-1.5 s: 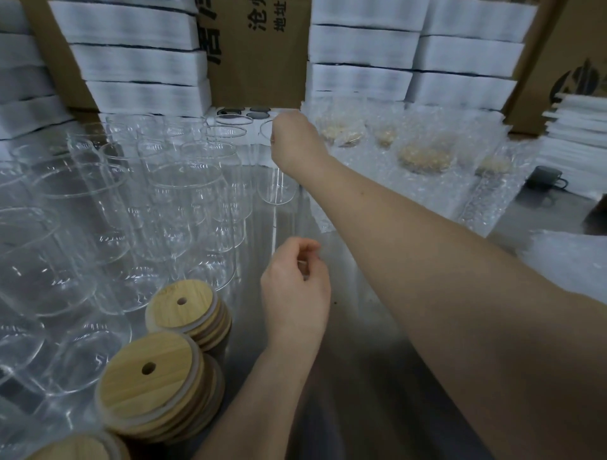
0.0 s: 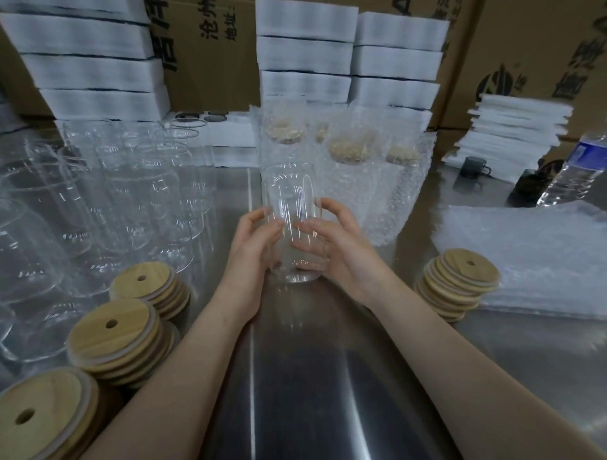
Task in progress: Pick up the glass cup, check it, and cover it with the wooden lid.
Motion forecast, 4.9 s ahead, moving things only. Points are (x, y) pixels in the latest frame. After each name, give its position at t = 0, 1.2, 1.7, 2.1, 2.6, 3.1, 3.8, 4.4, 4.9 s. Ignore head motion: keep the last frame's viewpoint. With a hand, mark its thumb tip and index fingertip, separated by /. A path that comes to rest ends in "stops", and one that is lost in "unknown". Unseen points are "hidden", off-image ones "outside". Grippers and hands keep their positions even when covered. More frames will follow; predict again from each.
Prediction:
clear glass cup: (292, 223) (288, 220) (288, 220) (278, 233) (284, 230) (287, 232) (280, 234) (281, 229) (278, 236)
left hand: (283, 220)/(279, 210) (282, 206)/(282, 212) (262, 193)/(300, 206) (253, 190)/(281, 208) (239, 189)/(275, 208) (246, 187)/(303, 206) (232, 198)/(275, 211) (232, 190)/(296, 207) (238, 192)/(289, 209)
right hand: (303, 221)/(308, 202) (306, 200)/(292, 194) (299, 206)/(292, 193) (288, 212)/(309, 182) (267, 232)/(302, 181) (296, 214)/(283, 207) (253, 247)/(297, 190) (291, 232)/(281, 201) (258, 241)/(298, 192)

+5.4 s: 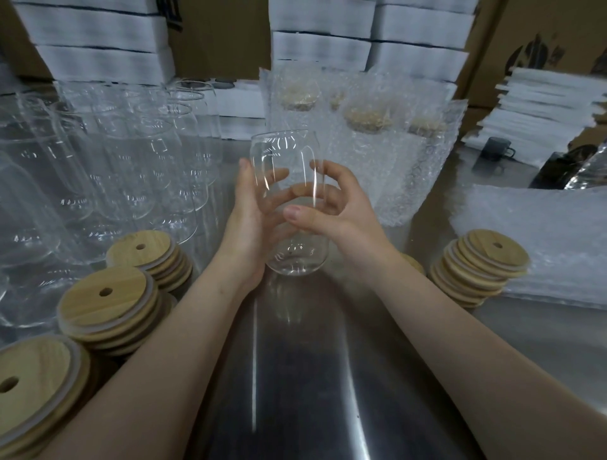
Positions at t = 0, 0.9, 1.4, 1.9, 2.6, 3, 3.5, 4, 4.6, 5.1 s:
clear glass cup: (291, 202) (290, 211) (294, 205) (308, 202) (315, 188) (319, 199) (320, 200) (310, 189) (316, 196) (314, 186)
left hand: (240, 158)/(291, 177) (240, 161)/(287, 180) (244, 160)/(294, 173) (323, 202)/(297, 162) (340, 226)/(293, 154) (343, 239)/(315, 161) (335, 238)/(310, 161) (331, 223)/(287, 153) (337, 234)/(299, 163) (343, 223)/(297, 157)
right hand: (284, 218)/(309, 169) (258, 221)/(306, 166) (292, 218)/(306, 162) (341, 163)/(312, 150) (352, 158)/(323, 151) (354, 157)/(334, 168) (321, 185)/(334, 170) (323, 207)/(315, 157) (353, 171)/(332, 163) (371, 151)/(338, 159)

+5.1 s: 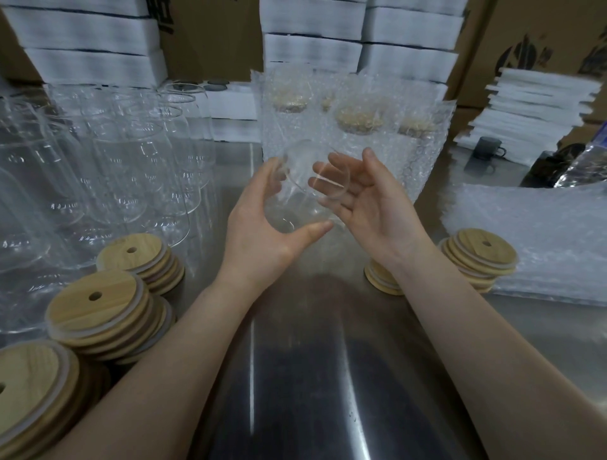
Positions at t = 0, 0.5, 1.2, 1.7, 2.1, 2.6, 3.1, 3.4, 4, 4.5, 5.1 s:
clear glass cup: (305, 188) (270, 191) (280, 198) (278, 198) (270, 201) (272, 200) (285, 202) (288, 202) (266, 195) (274, 194) (275, 194)
round wooden lid: (381, 276) (381, 276) (381, 276) (381, 276) (381, 276) (381, 276) (381, 276) (381, 276) (388, 275) (392, 275) (349, 239)
left hand: (334, 224)/(288, 159) (221, 157)/(274, 177) (252, 156)/(312, 174) (239, 160)/(305, 176) (230, 159)/(297, 175) (229, 166)/(295, 176) (243, 168)/(309, 183) (245, 168)/(309, 180) (256, 160)/(262, 171) (311, 198)/(236, 148) (308, 205)/(241, 151)
right hand: (361, 152)/(328, 160) (312, 184)/(304, 164) (268, 219)/(294, 166) (304, 182)/(292, 159) (296, 222)/(289, 156) (267, 243)/(280, 160) (269, 211)/(301, 173) (304, 172)/(307, 175) (334, 172)/(315, 178) (351, 288)/(349, 239) (329, 216)/(330, 214)

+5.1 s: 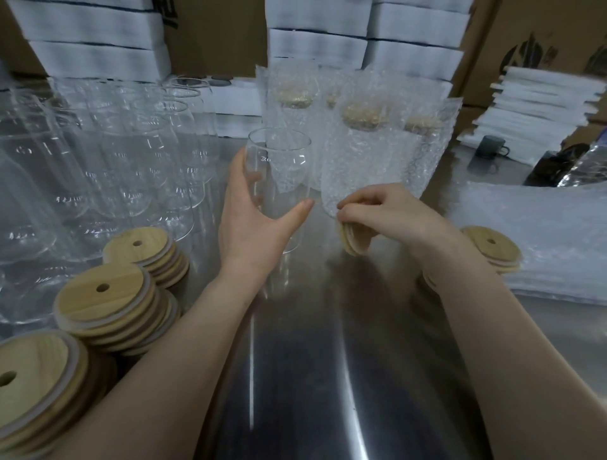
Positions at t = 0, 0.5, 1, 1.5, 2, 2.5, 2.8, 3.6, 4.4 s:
clear glass cup: (280, 190) (278, 189) (278, 189) (289, 187) (309, 184) (309, 186) (308, 187) (305, 186) (311, 192)
round wooden lid: (353, 235) (345, 181) (344, 180) (355, 174) (359, 159) (346, 156) (344, 157) (338, 158) (344, 168)
left hand: (313, 201)/(246, 145) (311, 201)/(245, 151) (316, 205)/(246, 154) (317, 206)/(257, 160) (316, 222)/(282, 151) (319, 223)/(288, 150) (319, 225)/(288, 151) (318, 222)/(282, 151) (328, 228)/(292, 160)
right hand: (334, 212)/(335, 210) (364, 157)/(344, 175) (357, 163)/(326, 171) (370, 160)/(340, 151) (363, 152)/(358, 117) (345, 164)/(338, 124) (343, 164)/(335, 126) (339, 160)/(337, 120) (330, 160)/(345, 149)

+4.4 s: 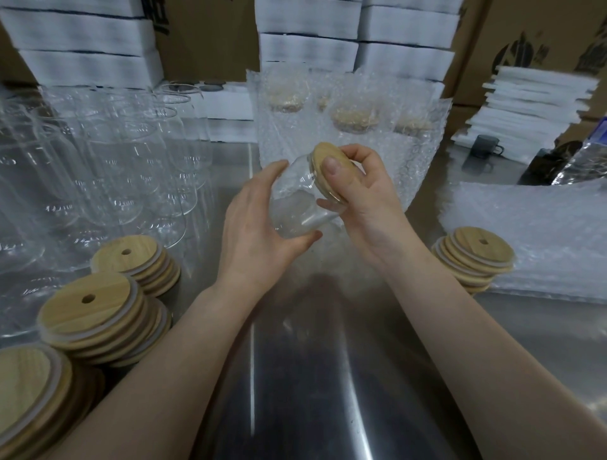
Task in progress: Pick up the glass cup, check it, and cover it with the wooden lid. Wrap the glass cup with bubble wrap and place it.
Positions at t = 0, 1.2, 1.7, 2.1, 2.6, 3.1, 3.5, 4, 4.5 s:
clear glass cup: (302, 196) (261, 195) (244, 187) stops
round wooden lid: (333, 172) (261, 141) (242, 135) (238, 132) stops
bubble wrap bag: (532, 234) (532, 234) (512, 226) (527, 210) (401, 195) (363, 220) (353, 226) (351, 227) (333, 226)
left hand: (320, 232)/(282, 164) (296, 202)/(234, 167) (279, 197)/(196, 158) (263, 188)/(199, 137) (342, 206)/(329, 186) (309, 209)/(315, 201) (287, 225)/(301, 216) (305, 218)/(309, 217) (292, 230)/(297, 221)
right hand: (318, 164)/(334, 152) (469, 182)/(480, 177) (498, 186)/(501, 198) (505, 123)/(492, 132) (313, 175)/(320, 179) (321, 186)/(324, 192) (331, 188)/(336, 182) (293, 209)/(319, 173) (349, 213)/(323, 188)

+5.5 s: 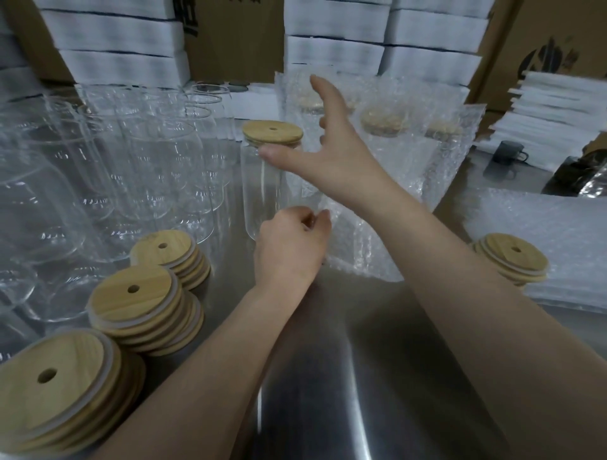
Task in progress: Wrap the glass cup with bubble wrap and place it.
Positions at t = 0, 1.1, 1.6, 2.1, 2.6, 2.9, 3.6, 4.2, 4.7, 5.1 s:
clear glass cup: (271, 187) (364, 161) (366, 179) (371, 170) (392, 161) (382, 162) (343, 182) (370, 163) (351, 177) (339, 189)
round wooden lid: (272, 132) (420, 97) (408, 104) (423, 106) (458, 107) (444, 110) (364, 136) (410, 114) (371, 131) (354, 144)
bubble wrap bag: (358, 235) (371, 245) (374, 246) (366, 244) (358, 232) (347, 232) (321, 219) (341, 192) (335, 200) (329, 209)
left hand: (324, 206)/(318, 236) (315, 198)/(310, 224) (307, 199)/(293, 220) (307, 194)/(298, 206) (386, 253)/(341, 169) (353, 232)/(319, 153) (360, 206)/(294, 133) (356, 226)/(312, 167) (367, 217)/(317, 169) (359, 219)/(308, 172)
right hand: (261, 149)/(305, 80) (375, 133)/(410, 89) (375, 144)/(397, 101) (379, 140)/(418, 99) (409, 118)/(459, 101) (398, 123)/(445, 105) (327, 168)/(366, 123) (366, 137)/(421, 100) (333, 161)/(376, 121) (318, 169)/(355, 129)

